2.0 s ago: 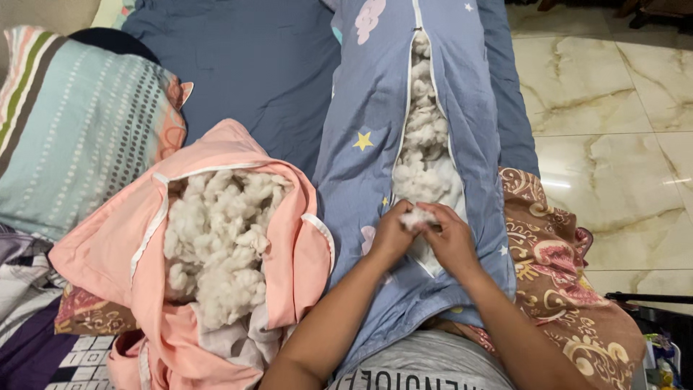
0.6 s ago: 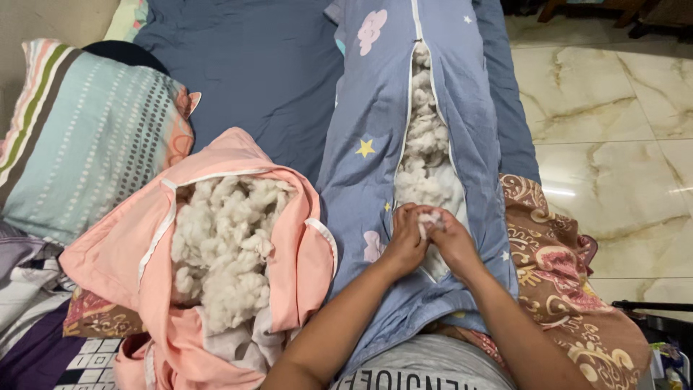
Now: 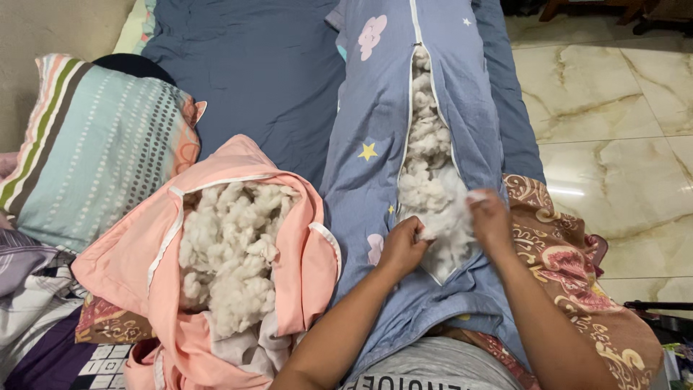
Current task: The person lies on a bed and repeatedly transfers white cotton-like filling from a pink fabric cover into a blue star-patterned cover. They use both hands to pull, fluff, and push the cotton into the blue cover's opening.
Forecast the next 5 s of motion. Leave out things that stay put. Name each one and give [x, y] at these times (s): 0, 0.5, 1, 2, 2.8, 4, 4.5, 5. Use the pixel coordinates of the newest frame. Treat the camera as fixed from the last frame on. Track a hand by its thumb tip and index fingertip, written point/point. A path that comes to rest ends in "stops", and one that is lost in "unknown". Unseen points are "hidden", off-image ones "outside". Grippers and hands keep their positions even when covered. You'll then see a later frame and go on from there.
white cotton filling clump: [444, 222] [435, 214] [434, 213] [429, 208] [421, 210] stops
left hand: [430, 238]/[421, 232] [435, 233]/[425, 234] [433, 227]/[430, 221] [427, 227]/[429, 220] [420, 222]/[426, 217] [423, 227]/[409, 202] [400, 213]/[401, 199] [425, 234]/[424, 222]
right hand: [466, 198]/[464, 196] [449, 207]/[447, 207] [441, 219]/[448, 216] [438, 211]/[441, 200] [432, 228]/[428, 210] [431, 238]/[435, 227] [459, 215]/[461, 215] [441, 228]/[440, 218]

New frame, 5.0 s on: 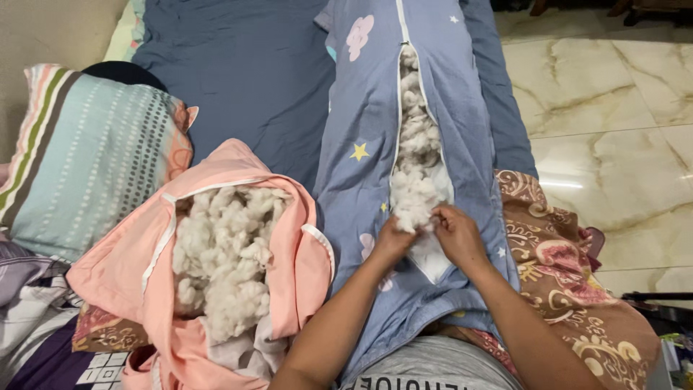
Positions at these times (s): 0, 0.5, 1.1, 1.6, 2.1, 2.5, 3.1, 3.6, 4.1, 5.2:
white cotton filling clump: [415, 210] [418, 208] [425, 215] [419, 222] [430, 212] [416, 210] [410, 208] [429, 215] [422, 211] [410, 204]
left hand: [420, 230]/[419, 218] [408, 220]/[404, 209] [428, 235]/[424, 227] [423, 238]/[413, 234] [426, 231]/[420, 221] [415, 219]/[419, 212] [409, 222]/[411, 212] [422, 229]/[421, 216] [426, 231]/[422, 225] [394, 207]/[416, 209]
right hand: [436, 222]/[434, 212] [458, 217]/[458, 205] [441, 209]/[436, 206] [423, 236]/[425, 220] [458, 198]/[452, 199] [431, 225]/[429, 212] [420, 239]/[418, 216] [449, 202]/[446, 194] [428, 213]/[432, 208] [414, 233]/[423, 199]

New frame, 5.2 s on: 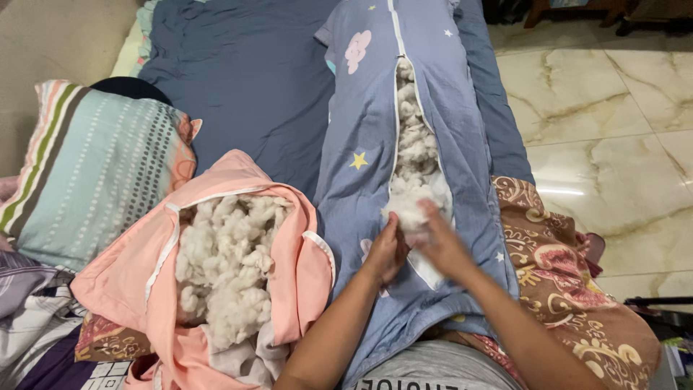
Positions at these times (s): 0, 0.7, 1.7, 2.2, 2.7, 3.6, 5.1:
white cotton filling clump: [408, 211] [422, 211] [414, 214] [415, 194] [414, 151] hidden hidden
white cotton filling clump: [238, 313] [238, 313] [238, 313] [238, 313] [238, 313] [238, 313] [268, 249]
large pile of cotton filling: [227, 249] [227, 249] [227, 249] [227, 249] [227, 249] [227, 249] [215, 241]
blue star-patterned cover: [408, 181] [408, 181] [408, 181] [408, 181] [406, 170] [400, 167] [400, 169]
left hand: [393, 214]/[414, 216] [414, 233]/[412, 222] [417, 235]/[416, 226] [411, 230]/[404, 208] [389, 235]/[378, 221] [386, 239]/[373, 211] [282, 259]/[248, 229]
right hand: [412, 240]/[421, 206] [437, 226]/[442, 202] [426, 236]/[423, 206] [424, 209]/[430, 173] [424, 178]/[415, 171] [407, 221]/[396, 210] [303, 271]/[286, 223]

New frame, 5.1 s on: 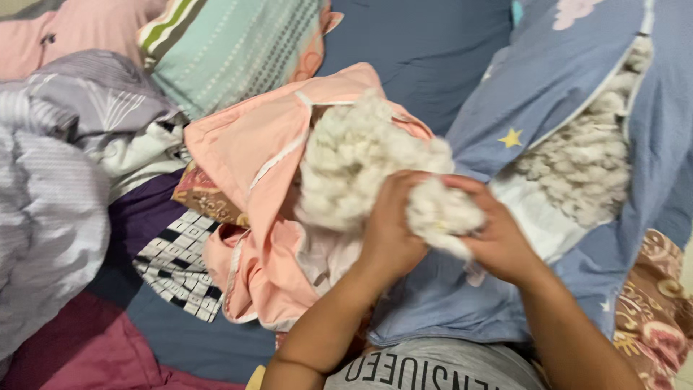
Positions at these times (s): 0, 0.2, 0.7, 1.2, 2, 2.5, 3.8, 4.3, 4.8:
white cotton filling clump: [442, 208] [552, 235] [555, 236] [562, 230] [562, 230] [535, 222] [589, 252] [565, 231] [588, 258]
large pile of cotton filling: [352, 163] [394, 175] [401, 178] [380, 165] [351, 173] [346, 186] stops
blue star-patterned cover: [547, 173] [547, 173] [547, 173] [547, 173] [547, 173] [558, 191] [579, 199] [601, 202] [601, 202]
pink fabric cover: [287, 195] [287, 195] [287, 195] [287, 195] [322, 201] [316, 190] stops
left hand: [437, 222]/[428, 175] [519, 252]/[543, 196] [549, 285]/[567, 225] [433, 190]/[408, 137] [328, 200]/[311, 166] [501, 241]/[509, 212] [549, 245]/[550, 219] [524, 208]/[523, 206] [554, 233]/[551, 225]
right hand: [439, 241]/[442, 184] [532, 267]/[559, 205] [555, 267]/[582, 228] [420, 244]/[433, 177] [479, 212]/[470, 185] [517, 247]/[534, 215] [619, 292]/[625, 270] [601, 258]/[603, 238] [559, 255]/[569, 225]

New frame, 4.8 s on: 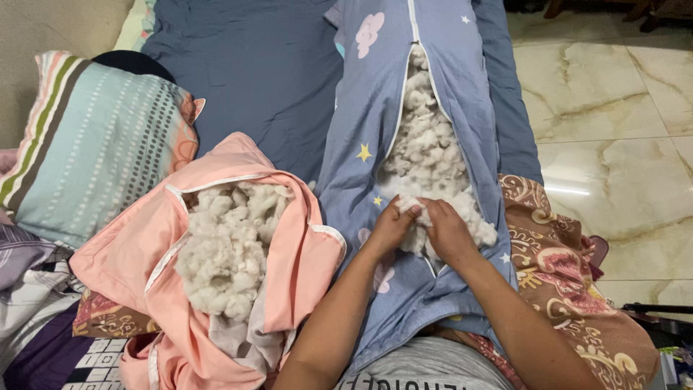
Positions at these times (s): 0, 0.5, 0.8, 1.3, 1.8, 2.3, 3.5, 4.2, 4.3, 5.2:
white cotton filling clump: [435, 219] [435, 215] [435, 220] [434, 215] [438, 206] [439, 204] [435, 210] [436, 223] [436, 222] [430, 215]
left hand: [419, 207]/[419, 200] [407, 203]/[423, 206] [414, 205]/[409, 212] [408, 202]/[407, 201] [415, 206]/[414, 205] [418, 210]/[418, 209] [421, 212]/[415, 214] stops
right hand: [427, 224]/[420, 197] [431, 201]/[447, 173] [425, 209]/[424, 200] [424, 221]/[418, 190] [451, 186]/[447, 182] [464, 174]/[464, 170] [438, 211]/[430, 193] [430, 196]/[426, 197] [438, 191]/[436, 193] [434, 198]/[433, 193]

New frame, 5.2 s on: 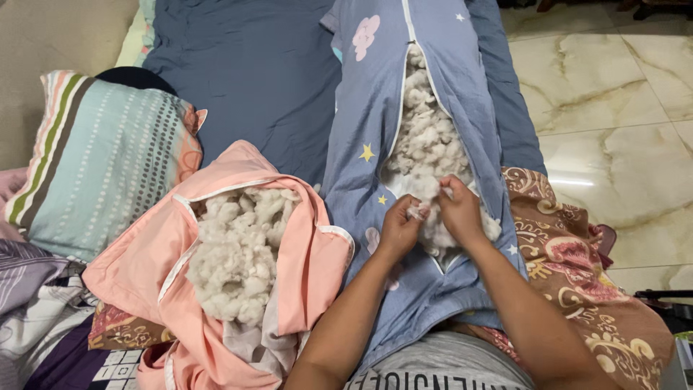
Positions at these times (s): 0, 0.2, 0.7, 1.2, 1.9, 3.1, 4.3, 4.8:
white cotton filling clump: [435, 208] [443, 204] [434, 206] [409, 199] [395, 199] [412, 199] [409, 197] [439, 197]
left hand: [425, 209]/[420, 210] [422, 225]/[424, 225] [424, 212]/[425, 208] [407, 202]/[408, 198] [380, 194]/[380, 188] [415, 216]/[415, 205] stops
right hand: [438, 191]/[437, 187] [461, 171]/[461, 165] [445, 192]/[437, 179] [441, 223]/[438, 184] [458, 205]/[449, 196] [457, 184]/[452, 173] [433, 185]/[434, 185] [487, 156]/[482, 154]

